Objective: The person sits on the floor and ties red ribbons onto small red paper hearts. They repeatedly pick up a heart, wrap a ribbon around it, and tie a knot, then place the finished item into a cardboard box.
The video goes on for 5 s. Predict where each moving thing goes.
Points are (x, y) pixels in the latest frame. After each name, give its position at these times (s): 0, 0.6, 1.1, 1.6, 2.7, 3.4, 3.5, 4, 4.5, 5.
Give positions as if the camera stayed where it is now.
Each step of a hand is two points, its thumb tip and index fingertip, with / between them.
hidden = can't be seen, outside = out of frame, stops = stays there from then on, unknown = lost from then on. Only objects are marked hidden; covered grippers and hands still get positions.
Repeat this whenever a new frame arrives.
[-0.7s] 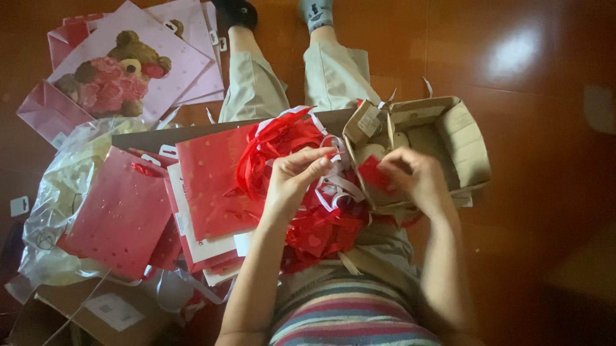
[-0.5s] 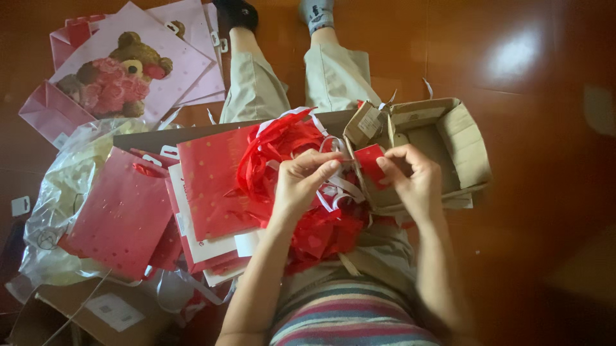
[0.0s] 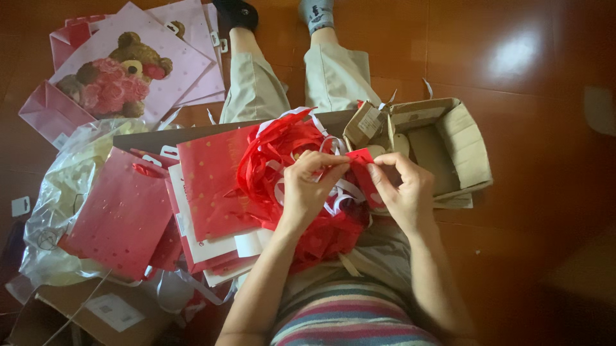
red paper tag with heart print: (367, 176) (357, 181) (354, 199) (350, 201) (355, 199) (296, 238) (296, 238) (296, 238) (296, 238) hidden
red ribbon: (345, 161) (342, 164) (343, 171) (350, 176) (347, 167) (296, 199) hidden hidden hidden hidden
red ribbon: hidden hidden hidden hidden hidden hidden hidden (293, 154) (282, 149) (331, 157)
left hand: (345, 167)/(345, 158) (344, 168)/(339, 157) (348, 178)/(347, 166) (352, 181)/(348, 169) (335, 170)/(345, 162) (307, 191)/(299, 189) (310, 184)/(302, 180) (308, 168)/(306, 161) (283, 153)/(277, 152) (350, 156)/(350, 145)
right hand: (371, 165)/(377, 162) (360, 171)/(366, 167) (360, 168)/(358, 162) (361, 172)/(354, 173) (389, 151)/(391, 140) (380, 154)/(378, 147) (379, 154)/(379, 146) (381, 155)/(380, 149) (379, 174)/(383, 144) (384, 165)/(381, 159)

